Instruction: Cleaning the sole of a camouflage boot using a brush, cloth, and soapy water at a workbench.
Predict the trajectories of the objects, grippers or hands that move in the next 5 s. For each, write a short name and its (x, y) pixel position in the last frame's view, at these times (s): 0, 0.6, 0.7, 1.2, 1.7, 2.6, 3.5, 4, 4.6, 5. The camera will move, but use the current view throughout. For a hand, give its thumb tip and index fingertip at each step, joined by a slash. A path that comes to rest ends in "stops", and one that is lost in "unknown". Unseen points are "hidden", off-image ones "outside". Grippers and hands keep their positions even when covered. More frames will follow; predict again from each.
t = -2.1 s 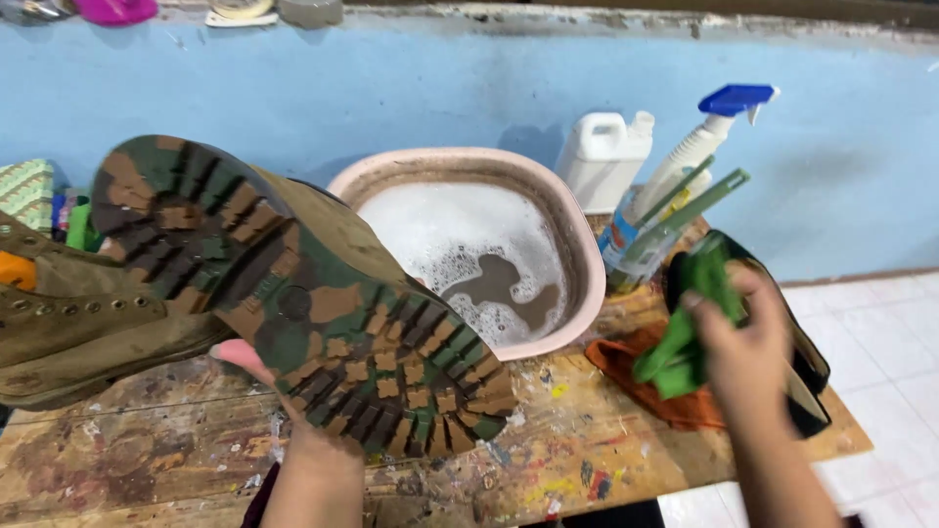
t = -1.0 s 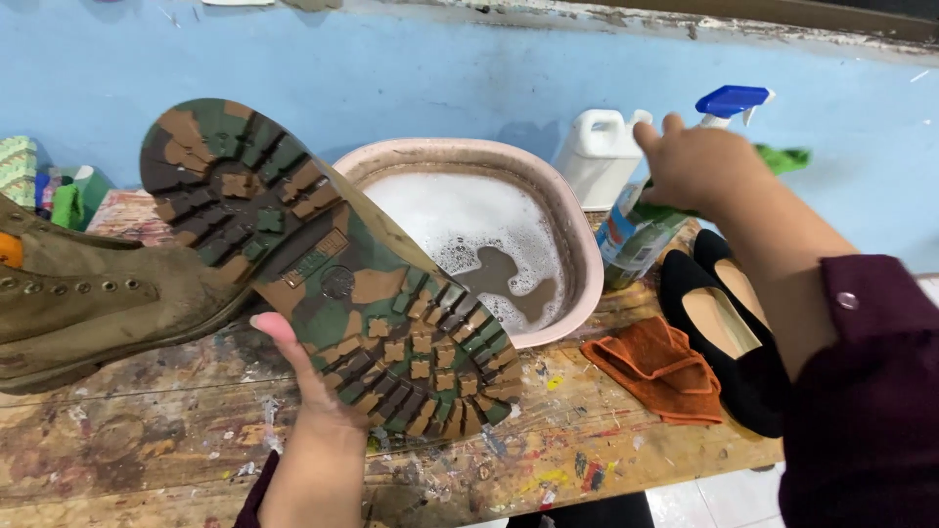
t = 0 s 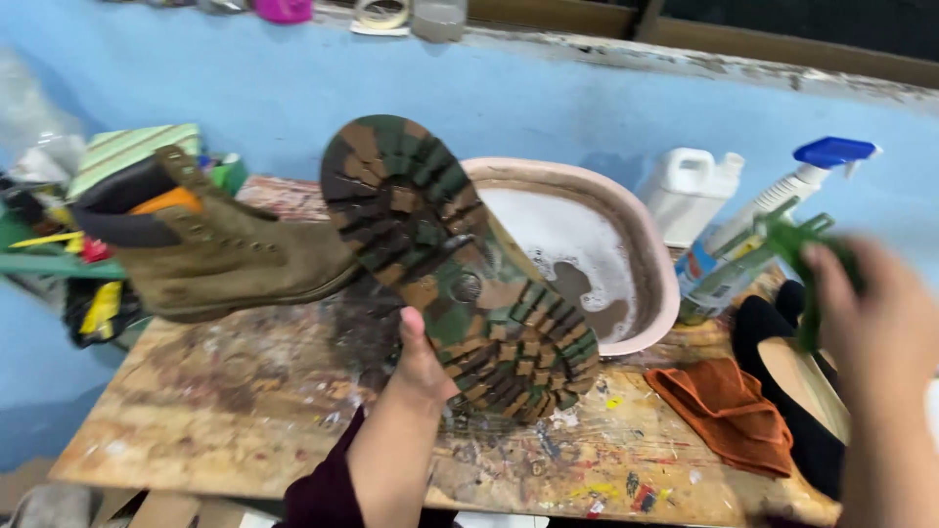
boot with camouflage sole: (458, 276) (482, 431) (488, 428) (495, 401) (492, 393) (488, 399) (507, 389) (516, 399) stops
green cloth: (810, 271) (711, 395) (691, 408) (678, 403) (758, 329) (672, 288) (633, 309) (666, 283) (663, 270) (644, 276)
left hand: (409, 314)/(503, 282) (473, 469)/(516, 443) (485, 463)/(523, 428) (488, 450)/(527, 401) (481, 453)/(521, 401) (496, 438)/(505, 407) (492, 372)/(421, 283) (483, 390)/(419, 283) stops
right hand: (803, 255)/(820, 239) (727, 384)/(746, 378) (707, 388)/(738, 376) (680, 382)/(697, 373) (583, 361)/(634, 345) (503, 335)/(545, 347) (476, 384)/(505, 369) (503, 322)/(542, 350) (513, 311)/(546, 339) (497, 332)/(532, 346)

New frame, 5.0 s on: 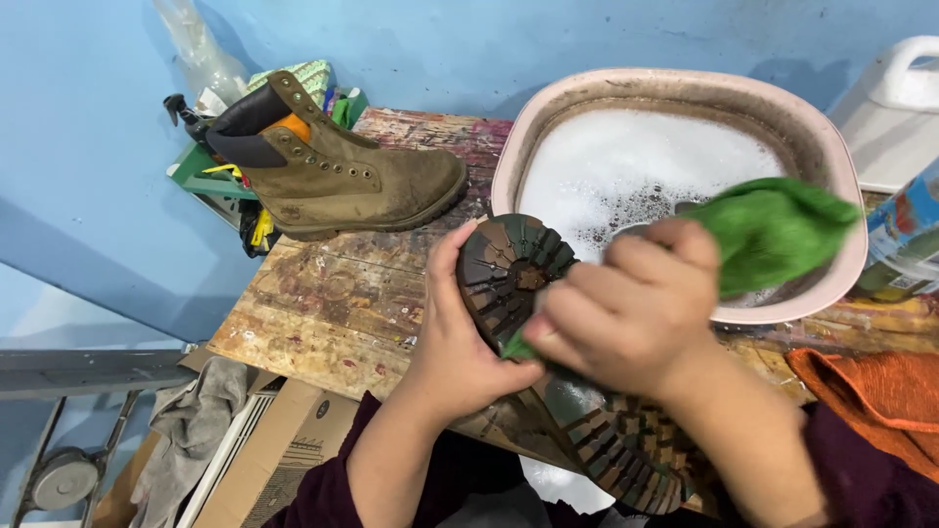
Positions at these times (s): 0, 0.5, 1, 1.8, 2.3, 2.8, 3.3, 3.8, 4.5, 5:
boot with camouflage sole: (572, 367) (579, 363) (578, 362) (572, 366) (568, 364) (563, 367) (567, 364) (567, 369) (554, 381) (548, 372)
green cloth: (763, 238) (858, 210) (791, 206) (733, 222) (741, 206) (728, 225) (725, 222) (786, 250) (725, 265) (716, 248)
right hand: (538, 292)/(587, 313) (619, 230)/(645, 278) (575, 242)/(598, 278) (529, 263)/(563, 299) (536, 241)/(563, 285) (546, 248)/(569, 287) (541, 251)/(565, 290) (515, 270)/(574, 299) (518, 241)/(537, 290) (540, 236)/(559, 284)

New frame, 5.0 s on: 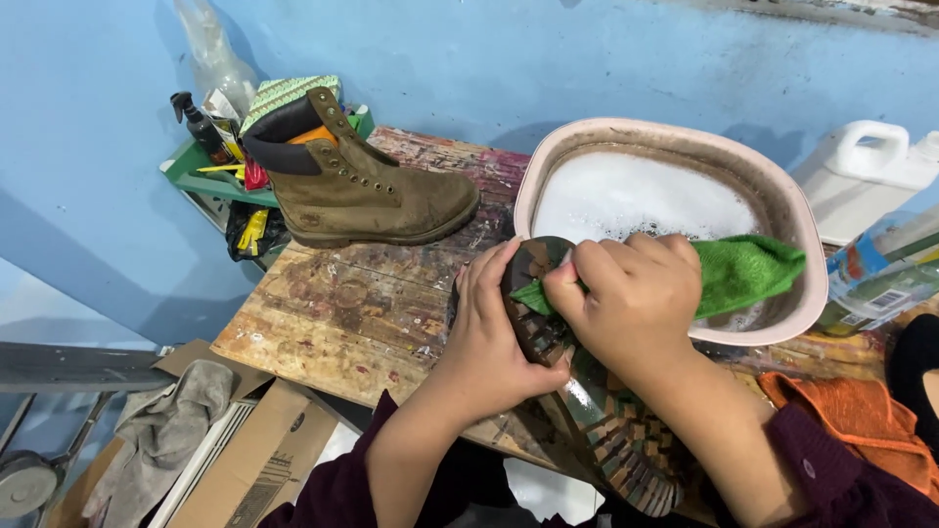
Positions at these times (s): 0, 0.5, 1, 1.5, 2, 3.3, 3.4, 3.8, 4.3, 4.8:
green cloth: (737, 274) (718, 228) (712, 245) (813, 260) (846, 275) (709, 140) (709, 116) (735, 167) (785, 385) (808, 440)
right hand: (582, 256)/(599, 298) (569, 251)/(589, 279) (549, 259)/(564, 284) (649, 245)/(659, 277) (639, 251)/(660, 283) (559, 267)/(608, 266) (559, 260)/(609, 260) (564, 265)/(612, 270) (821, 347)/(809, 320) (852, 414)/(848, 391)

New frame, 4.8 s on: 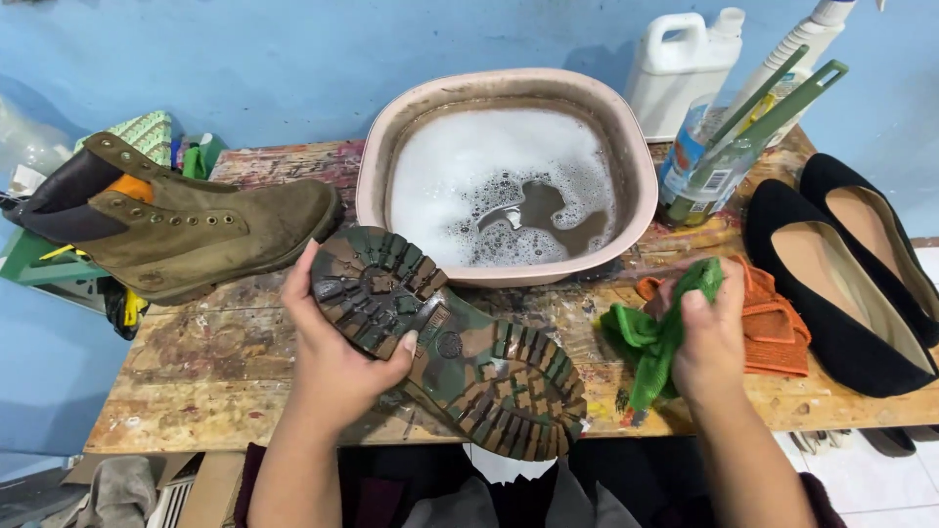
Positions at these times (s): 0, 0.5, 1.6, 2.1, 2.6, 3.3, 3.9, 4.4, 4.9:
boot with camouflage sole: (446, 343) (440, 342) (425, 341) (411, 338) (414, 342) (419, 346) stops
green cloth: (660, 331) (648, 333) (435, 281) (430, 278) (419, 279) (426, 292) (409, 281) stops
right hand: (684, 296)/(684, 274) (674, 300)/(670, 284) (480, 295)/(459, 269) (466, 290)/(451, 263) (449, 295)/(436, 270) (460, 308)/(451, 289) (443, 311)/(435, 282) (442, 313)/(437, 284) (436, 305)/(451, 299)

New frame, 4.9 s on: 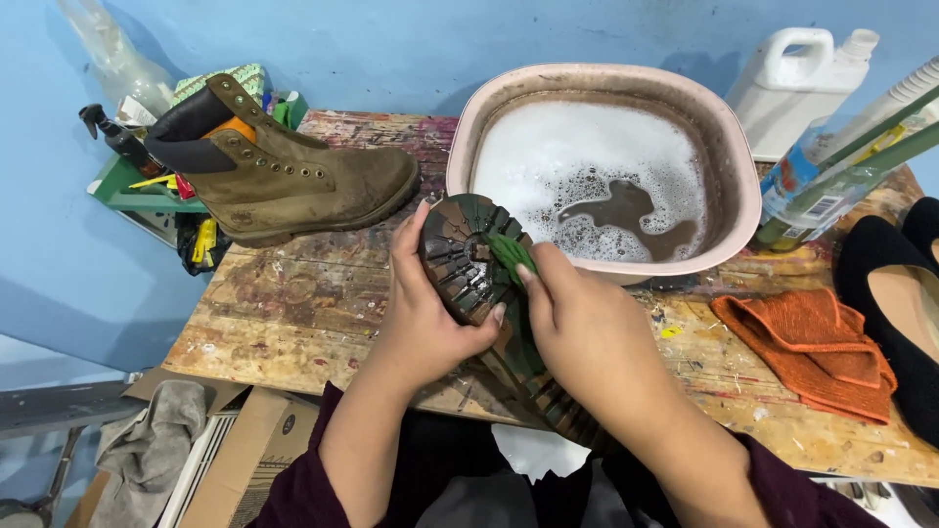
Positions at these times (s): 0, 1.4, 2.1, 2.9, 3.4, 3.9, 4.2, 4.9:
green cloth: (512, 257) (518, 312) (490, 267) (668, 139) (539, 263) (529, 277) (528, 282) (536, 296)
right hand: (532, 285)/(546, 282) (543, 346)/(548, 335) (525, 297)/(535, 285) (558, 244)/(547, 235) (573, 265)/(564, 256) (556, 298)/(554, 277) (558, 301)/(556, 284) (563, 322)/(560, 298)

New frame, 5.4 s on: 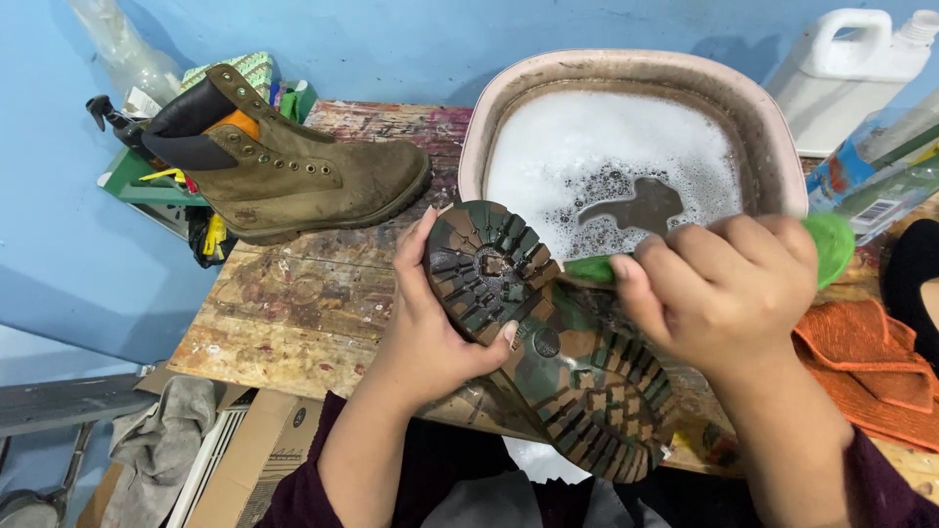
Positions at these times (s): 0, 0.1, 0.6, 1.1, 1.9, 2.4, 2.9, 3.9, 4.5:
boot with camouflage sole: (546, 342) (547, 343) (547, 337) (549, 340) (554, 345) (548, 342) (551, 342) (577, 382) (610, 376)
green cloth: (814, 249) (777, 193) (722, 182) (717, 183) (857, 342) (816, 381) (824, 383) (578, 300) (598, 276)
left hand: (513, 329)/(428, 214) (513, 328)/(428, 215) (511, 325)/(423, 215) (511, 325)/(424, 215) (517, 325)/(429, 215) (513, 325)/(428, 217) (511, 320)/(431, 223) (548, 314)/(545, 251) (574, 304)/(554, 240)
right hand: (617, 258)/(652, 261) (612, 238)/(645, 260) (570, 204)/(612, 246) (566, 206)/(611, 250) (894, 307)/(892, 276) (904, 346)/(921, 333) outside/(914, 333) (695, 161)/(656, 170) (704, 145)/(660, 156)

